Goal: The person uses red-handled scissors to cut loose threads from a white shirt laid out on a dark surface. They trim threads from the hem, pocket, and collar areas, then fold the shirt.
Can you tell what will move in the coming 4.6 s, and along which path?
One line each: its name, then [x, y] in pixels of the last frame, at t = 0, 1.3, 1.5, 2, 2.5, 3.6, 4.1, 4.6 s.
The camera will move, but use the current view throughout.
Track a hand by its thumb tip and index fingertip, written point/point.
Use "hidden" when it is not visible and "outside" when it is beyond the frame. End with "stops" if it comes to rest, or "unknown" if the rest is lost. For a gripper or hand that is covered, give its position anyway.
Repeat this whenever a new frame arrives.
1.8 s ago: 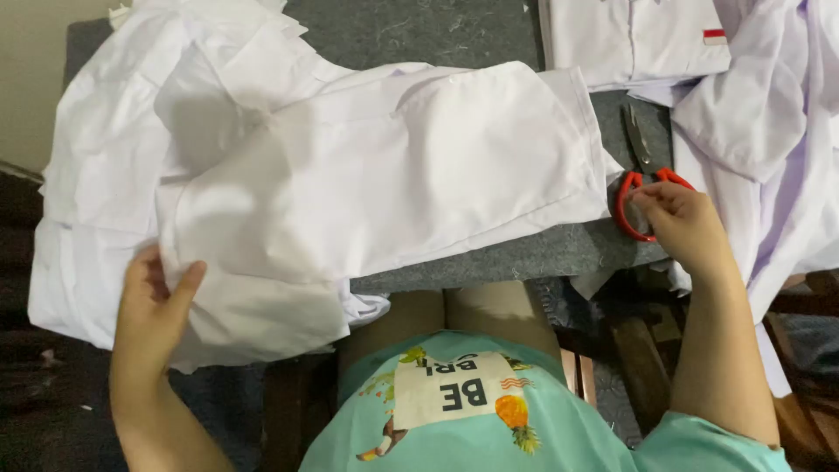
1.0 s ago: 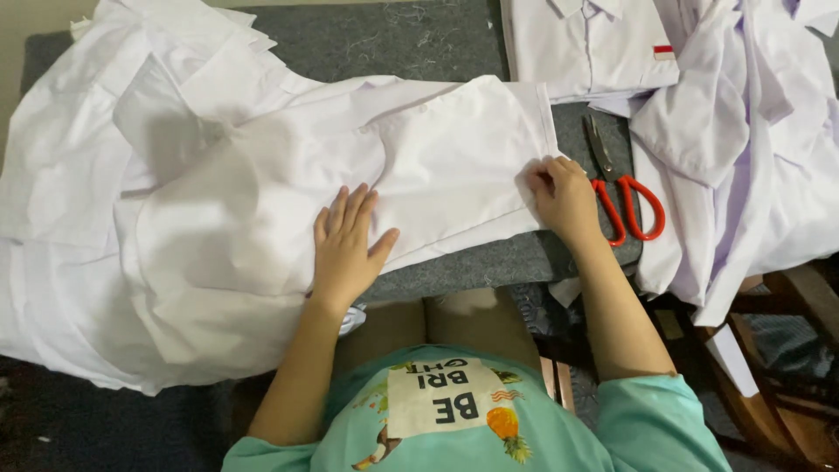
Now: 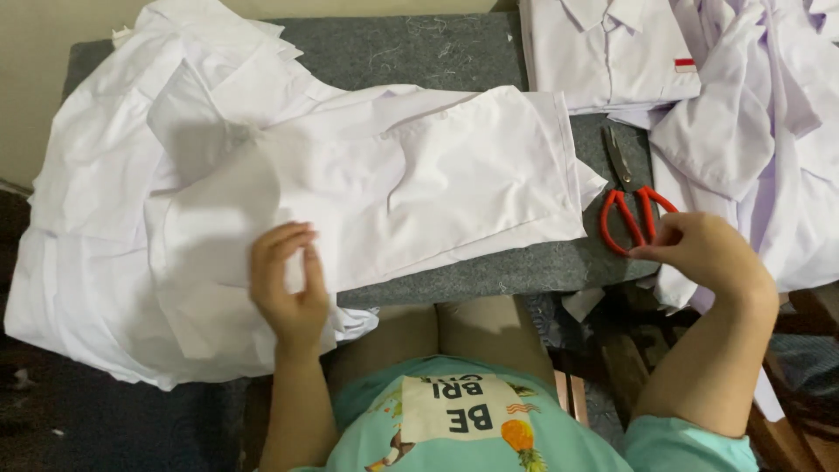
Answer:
white collared shirt: [336, 203] [354, 219] [354, 216] [354, 216] [354, 216] [355, 216] [353, 216] [345, 216]
left hand: [303, 244]/[313, 238] [223, 216]/[133, 151] [313, 230]/[250, 126] [249, 187]/[195, 125] [352, 198]/[348, 165] [338, 161]/[341, 159] [342, 167]/[343, 153] [338, 157]/[340, 161]
right hand: [627, 255]/[673, 259] [594, 184]/[595, 182] [501, 190]/[496, 181] [485, 172]/[488, 166] [597, 264]/[620, 267] [344, 170]/[339, 156] [356, 152]/[351, 149] [598, 165]/[619, 176]

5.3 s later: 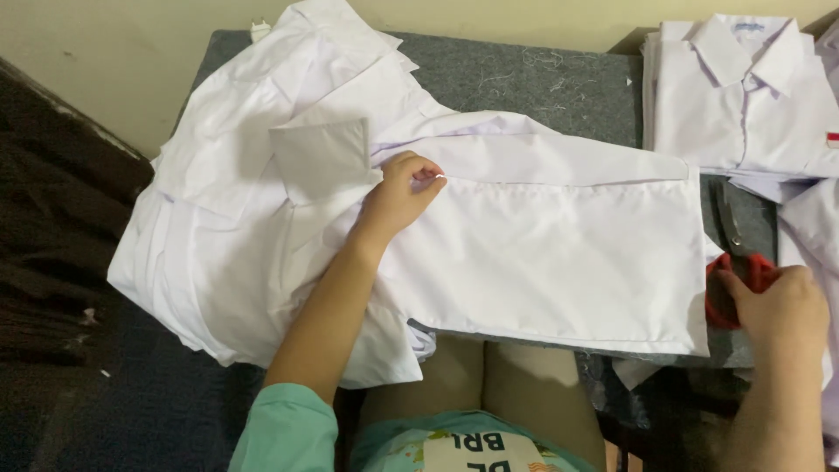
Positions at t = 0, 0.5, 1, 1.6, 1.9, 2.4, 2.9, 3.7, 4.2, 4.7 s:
red-handled scissors: [739, 260] [813, 242] [542, 209] [521, 189] [514, 198] [510, 203] [513, 202] [517, 195] [530, 183] [528, 185]
left hand: [442, 180]/[440, 178] [439, 163]/[441, 162] [434, 185]/[438, 165] [432, 175]/[431, 169] [433, 172]/[432, 168] [434, 173]/[432, 169] [435, 174]/[432, 169] [432, 168]/[429, 165] [444, 174]/[443, 167] [444, 170]/[443, 162]
right hand: [722, 274]/[775, 282] [781, 277]/[784, 286] [605, 207]/[526, 246] [582, 163]/[525, 242] [558, 174]/[527, 252] [545, 180]/[528, 254] [533, 185]/[531, 251] [538, 186]/[534, 242] [563, 180]/[540, 234] [568, 178]/[530, 247]

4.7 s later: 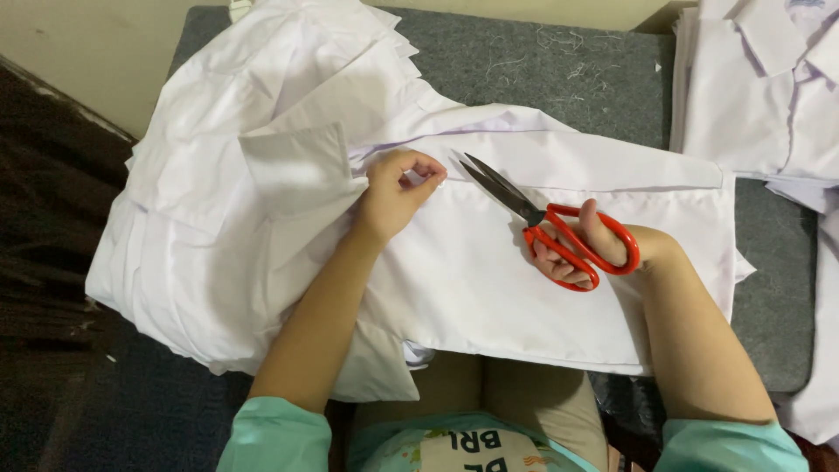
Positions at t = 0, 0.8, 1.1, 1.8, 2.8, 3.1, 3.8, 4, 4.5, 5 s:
red-handled scissors: [537, 219] [523, 225] [522, 227] [521, 226] [523, 224] [525, 224] [526, 229] [524, 224] [519, 222] [512, 219]
right hand: [583, 200]/[537, 269] [577, 184]/[542, 266] [572, 187]/[544, 269] [559, 191]/[547, 268] [560, 189]/[551, 263] [565, 191]/[551, 270] [586, 184]/[541, 275] [584, 184]/[541, 270] [573, 182]/[541, 261] [557, 180]/[536, 256]

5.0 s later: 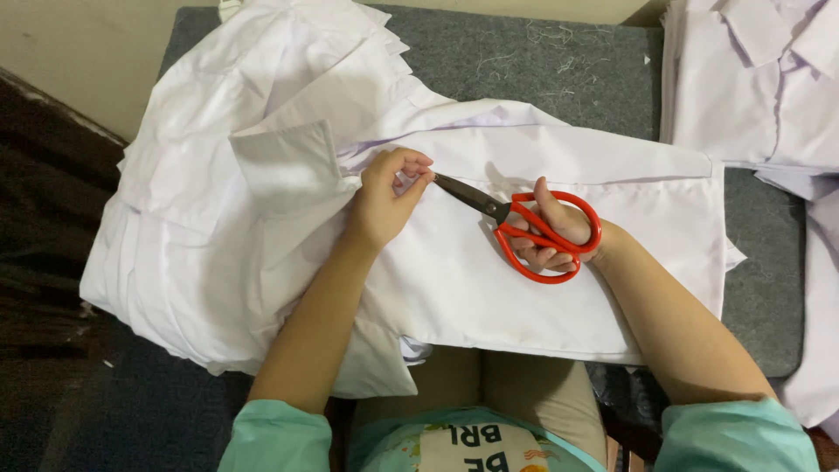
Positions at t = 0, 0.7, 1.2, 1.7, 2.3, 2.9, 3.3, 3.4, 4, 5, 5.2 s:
red-handled scissors: [505, 214] [645, 160] [784, 274] [768, 269] stops
white collared shirt: [438, 237] [454, 245] [454, 245] [454, 245] [454, 259] [451, 270] [460, 265] [460, 265] [442, 257] [422, 264] [428, 263]
left hand: [429, 178]/[427, 165] [482, 78]/[489, 64] [465, 51]/[489, 33] [432, 142]/[435, 136] [311, 223]/[256, 165] [304, 250]/[247, 218] [299, 267]/[268, 253] [380, 283]/[364, 255] [319, 294]/[266, 257] [278, 198]/[183, 161] [285, 196]/[225, 180]
right hand: [548, 174]/[529, 249] [627, 175]/[666, 202] [780, 291]/[799, 321] [790, 294]/[815, 324] [700, 254]/[703, 257] [668, 302]/[667, 296] [732, 304]/[740, 312] [685, 287]/[699, 300] [531, 90]/[568, 114] [419, 261]/[414, 259] [409, 260]/[416, 253]

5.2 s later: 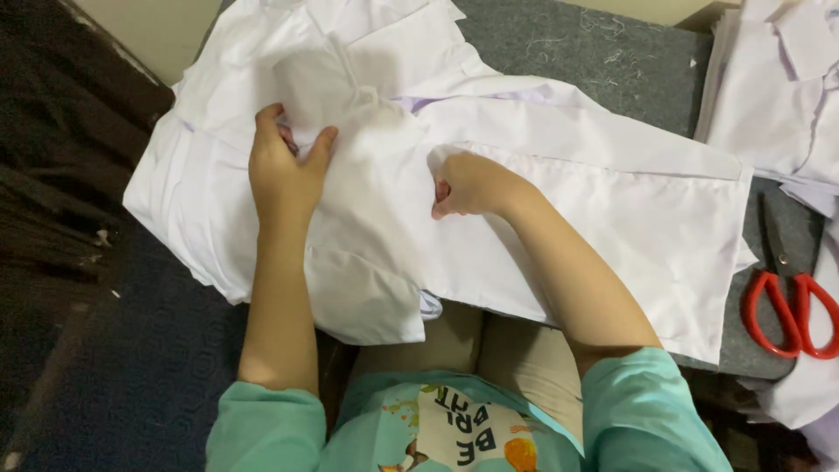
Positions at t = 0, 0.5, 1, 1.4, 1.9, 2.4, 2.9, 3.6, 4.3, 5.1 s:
white collared shirt: [456, 223] [467, 207] [466, 208] [468, 205] [467, 204] [467, 204] [467, 204] [470, 199] [468, 185] [470, 190]
left hand: [333, 135]/[280, 109] [322, 133]/[277, 108] [306, 126]/[272, 102] [307, 121]/[263, 91] [312, 147]/[258, 84] [400, 174]/[409, 117] [401, 166]/[416, 128] [495, 258]/[502, 252] [503, 240]/[501, 225] [497, 225]/[498, 226]
right hand: [438, 217]/[445, 212] [566, 68]/[555, 60] [586, 68]/[588, 30] [457, 139]/[469, 136] [543, 124]/[564, 103] [498, 167]/[492, 152] [627, 203]/[641, 168] [596, 301]/[588, 278] [713, 263]/[736, 245] [753, 311]/[802, 328]

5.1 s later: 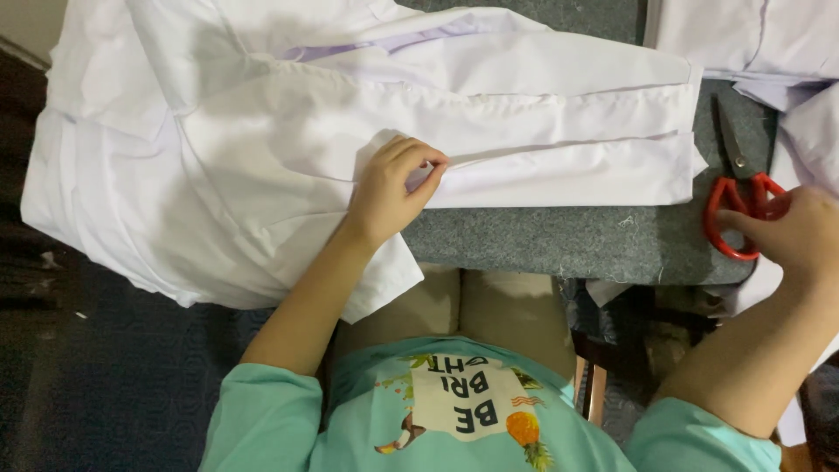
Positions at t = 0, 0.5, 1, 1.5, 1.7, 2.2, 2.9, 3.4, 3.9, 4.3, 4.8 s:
red-handled scissors: [745, 177] [736, 183] [762, 180] [786, 151] [806, 129] [562, 200] [773, 194] [743, 183] [742, 157] stops
left hand: [442, 164]/[445, 165] [449, 167]/[451, 166] [446, 168]/[446, 169] [449, 173]/[450, 167] [448, 167]/[450, 169] [440, 159]/[440, 161] outside [511, 102]/[514, 79] [501, 195]/[493, 205] [429, 187]/[443, 189] [382, 183]/[406, 180]
right hand: [718, 213]/[766, 221] [720, 218]/[756, 237] [763, 209]/[785, 209] unknown

